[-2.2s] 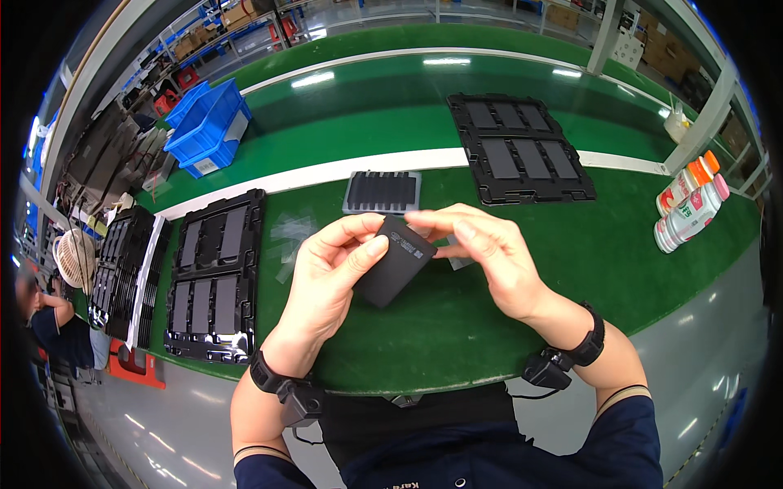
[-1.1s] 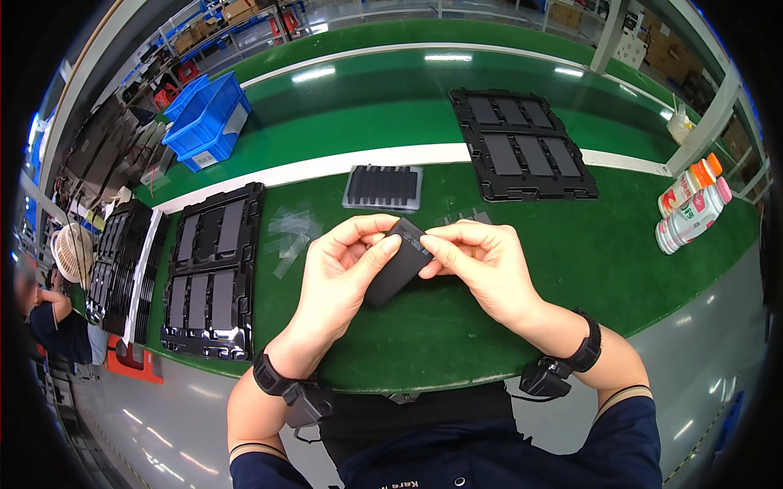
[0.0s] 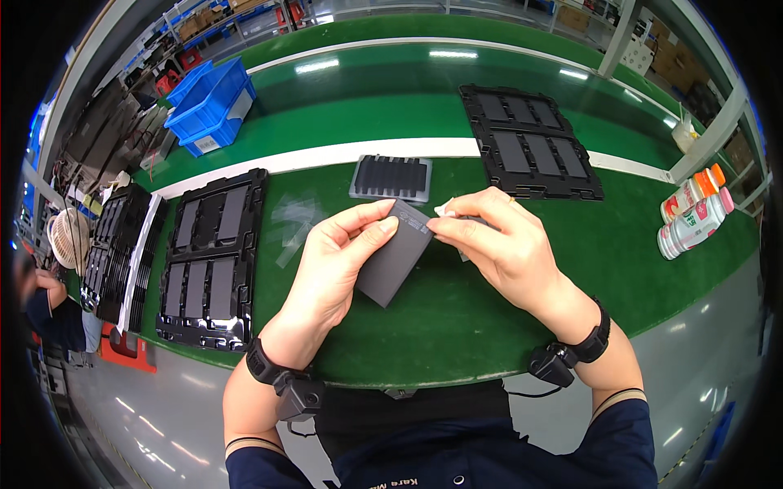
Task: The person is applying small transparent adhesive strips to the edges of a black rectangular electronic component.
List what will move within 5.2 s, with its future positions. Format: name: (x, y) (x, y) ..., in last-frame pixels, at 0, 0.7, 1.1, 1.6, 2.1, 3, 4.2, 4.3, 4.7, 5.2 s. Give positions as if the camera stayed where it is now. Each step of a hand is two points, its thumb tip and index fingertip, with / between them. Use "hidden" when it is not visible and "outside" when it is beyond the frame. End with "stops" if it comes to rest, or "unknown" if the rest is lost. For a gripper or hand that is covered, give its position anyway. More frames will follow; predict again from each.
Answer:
black rectangular battery: (394, 254) (396, 251) (409, 253) (406, 254) (408, 260) (415, 265) (404, 256) (406, 256) (420, 233) (431, 236)
small white wipe: (444, 209) (453, 206) (453, 217) (452, 231) (447, 247) (440, 268) hidden hidden hidden hidden
left hand: (391, 223)/(396, 205) (389, 219)/(398, 201) (405, 228)/(412, 205) (391, 219)/(406, 199) (393, 222)/(412, 206) (406, 228)/(430, 215) (418, 255)/(422, 232) (417, 255)/(421, 233) (411, 252)/(420, 236) (419, 258)/(435, 244)
right hand: (449, 237)/(442, 223) (456, 233)/(451, 224) (443, 230)/(429, 223) (443, 253)/(438, 209) (471, 220)/(460, 230) (450, 222)/(448, 248) (451, 249)/(440, 224) (449, 250)/(438, 224) (440, 259)/(439, 255) (449, 260)/(454, 265)

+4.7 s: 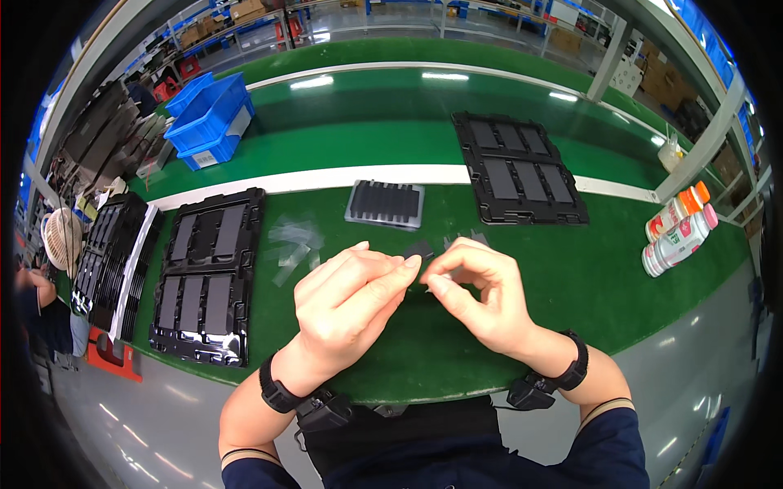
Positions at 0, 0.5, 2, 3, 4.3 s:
black rectangular battery: (414, 258) (423, 260) (404, 277) (411, 246) (385, 248)
small white wipe: hidden hidden (450, 243) hidden (426, 241)
left hand: (404, 275)/(414, 260) (411, 280)/(427, 268) (416, 282)/(419, 260) (399, 267)/(407, 252) (382, 255)/(386, 236)
right hand: (431, 282)/(431, 278) (440, 283)/(445, 288) (440, 268)/(443, 253) (430, 262)/(426, 240) (440, 215)/(414, 205)

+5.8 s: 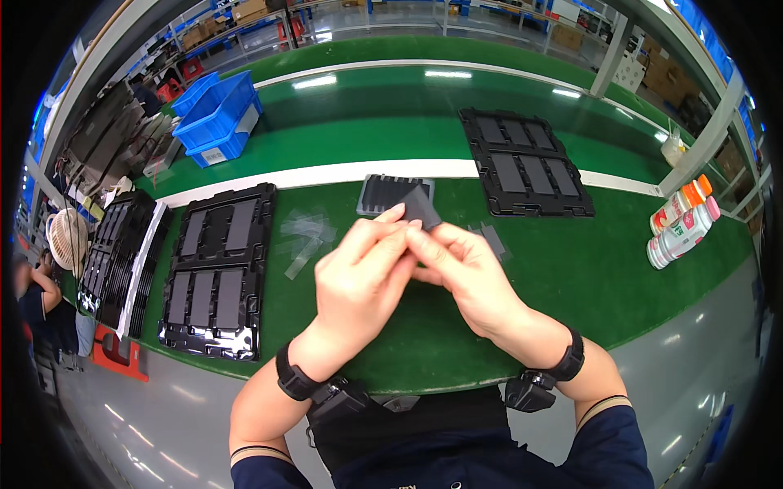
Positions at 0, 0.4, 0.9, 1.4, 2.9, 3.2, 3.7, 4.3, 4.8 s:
black rectangular battery: (418, 214) (413, 263) (417, 256) (408, 245) hidden (218, 228) stops
stack of transparent adhesive strips: (488, 242) hidden hidden hidden (475, 254) (469, 242) (466, 234) (492, 295) (466, 273)
left hand: (412, 248)/(412, 220) (398, 228)/(394, 202) (405, 238)/(404, 213) (392, 226)/(390, 205) (252, 244)/(242, 227) (454, 266)/(450, 217) (453, 225)/(445, 206) (444, 225)/(441, 223) (442, 264)/(434, 253)
right hand: (420, 235)/(398, 222) (428, 239)/(419, 218) (433, 226)/(421, 216) (426, 232)/(423, 193) (482, 267)/(459, 243) (488, 242)/(470, 231) (471, 232)/(474, 224) (496, 291)/(491, 272) (455, 273)/(454, 259)

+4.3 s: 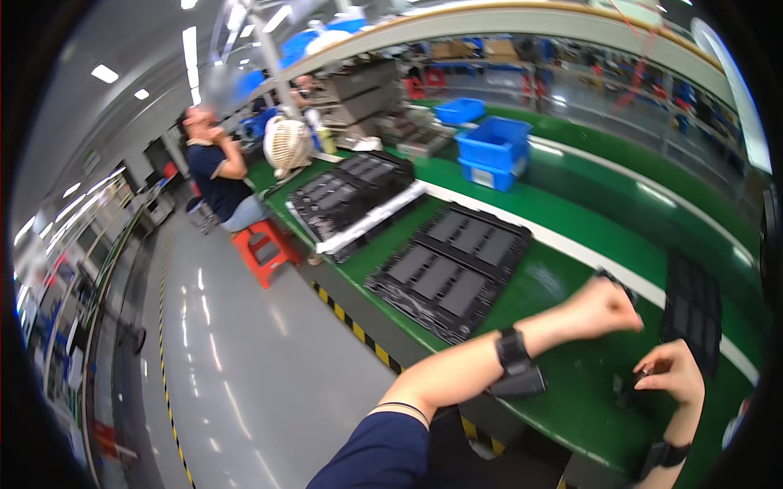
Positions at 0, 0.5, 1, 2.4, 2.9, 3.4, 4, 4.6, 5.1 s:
stack of transparent adhesive strips: (629, 386) (622, 363) (607, 397) (602, 384) stops
small white wipe: hidden (622, 346) hidden (607, 341) (615, 343) (611, 350) (627, 344) (648, 324) (662, 309)
left hand: (628, 321)/(625, 320) (613, 348)/(612, 338) (544, 259)/(540, 254) unknown
right hand: (632, 385)/(636, 370) (616, 359)/(619, 350) (606, 395)/(606, 379) (610, 325)/(606, 319) (620, 330)/(613, 326) (615, 342)/(608, 337) (633, 326)/(627, 332) (649, 303)/(642, 298) (673, 296)/(664, 293)

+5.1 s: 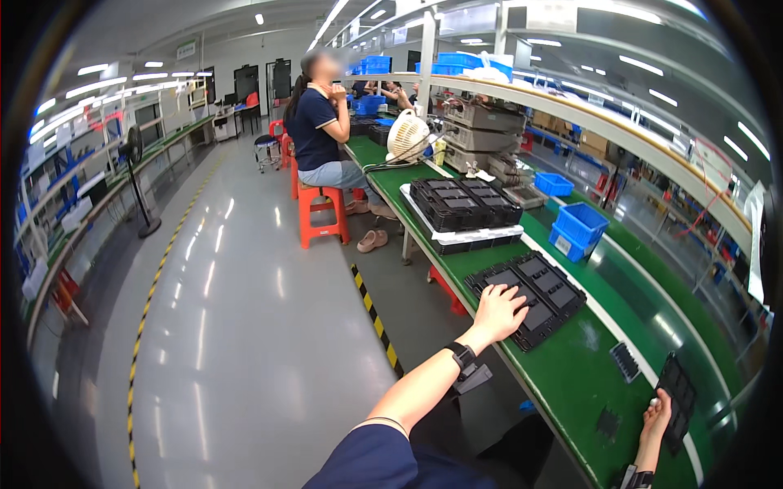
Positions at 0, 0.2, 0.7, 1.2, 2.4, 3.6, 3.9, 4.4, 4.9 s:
black rectangular battery: hidden hidden (505, 283) (473, 281) (495, 283) (623, 369) (618, 367) (619, 369) (632, 367)
small white wipe: (653, 402) (648, 408) (642, 404) (635, 399) (638, 405) hidden hidden hidden hidden
left hand: (524, 311)/(523, 298) (525, 312)/(525, 300) (511, 273)/(517, 262) (496, 281)/(479, 265) (510, 280)/(494, 267) (627, 366)/(630, 360) (623, 355)/(625, 354) (627, 357)/(628, 356) (635, 363)/(634, 361)
right hand: (665, 394)/(659, 391) (660, 399)/(653, 397) (652, 393)/(645, 395) (649, 392)/(641, 393) (648, 394)/(642, 398) (631, 373)/(631, 369) (627, 366)/(627, 362) (627, 366)/(628, 361) (634, 374)/(636, 368)

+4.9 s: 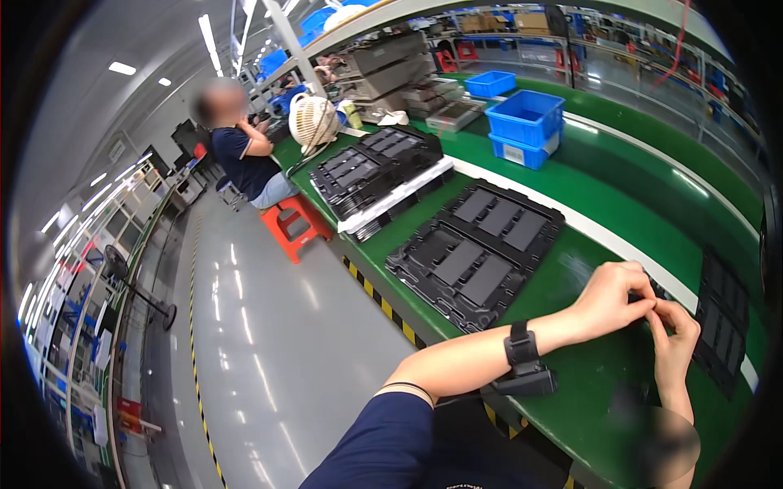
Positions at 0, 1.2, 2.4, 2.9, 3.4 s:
black rectangular battery: (645, 303) (625, 305) (626, 314) stops
left hand: (646, 302)/(643, 298) (618, 280)/(619, 277) (627, 308)/(641, 283) (628, 309)/(645, 284) (625, 307)/(639, 282)
right hand: (650, 312)/(651, 303) (639, 305)/(641, 284) (647, 305)/(649, 294) (646, 305)/(653, 301) (645, 297)/(644, 293)

